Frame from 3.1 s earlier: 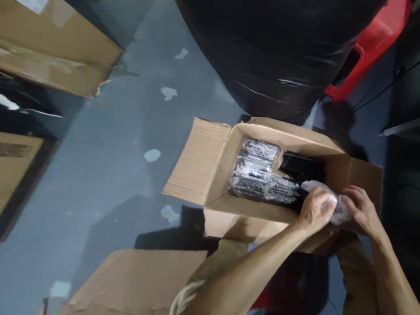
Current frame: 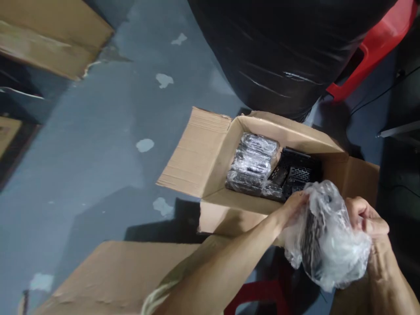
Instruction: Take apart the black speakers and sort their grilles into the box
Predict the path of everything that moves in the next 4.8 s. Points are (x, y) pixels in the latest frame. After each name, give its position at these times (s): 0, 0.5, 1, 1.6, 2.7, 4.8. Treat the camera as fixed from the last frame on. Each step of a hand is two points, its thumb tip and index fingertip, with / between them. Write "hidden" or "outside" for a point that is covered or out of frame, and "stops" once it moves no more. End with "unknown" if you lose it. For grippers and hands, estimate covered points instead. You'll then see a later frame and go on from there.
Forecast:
bunch of clear plastic wrap: (325, 236) (310, 212) (309, 206) (301, 188) (293, 190) (175, 232)
left hand: (317, 191)/(315, 199) (305, 189)/(304, 190) unknown
right hand: (363, 224)/(352, 231) (313, 209)/(310, 194) (333, 196)/(333, 203) (320, 178)/(322, 181) (341, 205)/(338, 204) (293, 184)/(297, 187)

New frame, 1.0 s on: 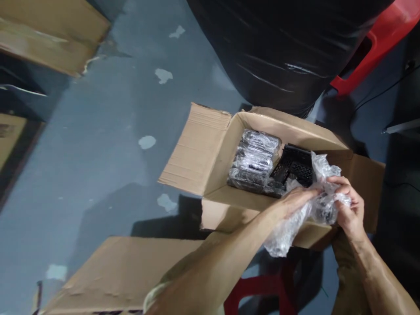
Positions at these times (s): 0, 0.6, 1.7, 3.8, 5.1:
bunch of clear plastic wrap: (312, 207) (303, 187) (295, 191) (175, 231) (298, 212)
right hand: (337, 197)/(337, 203) (324, 176)/(325, 180) (347, 209)/(344, 206) (295, 182)/(299, 185) (325, 191)/(326, 194)

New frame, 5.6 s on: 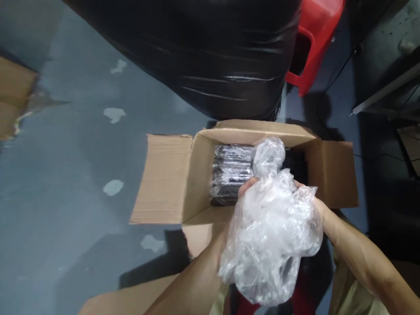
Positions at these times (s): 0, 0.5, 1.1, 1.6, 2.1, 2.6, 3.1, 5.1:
bunch of clear plastic wrap: (273, 215) (270, 218) (231, 212) (253, 241) (159, 210) (183, 209) (196, 205) hidden

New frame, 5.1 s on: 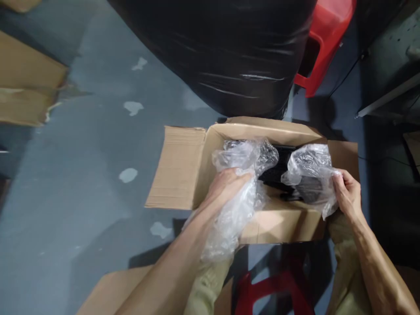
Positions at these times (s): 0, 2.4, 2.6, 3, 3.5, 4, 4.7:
bunch of clear plastic wrap: hidden (80, 274) (86, 268) (179, 219) (196, 219) (206, 217) (252, 229)
clear plastic bag: hidden hidden (251, 199) (300, 209) (322, 213) (313, 221) hidden

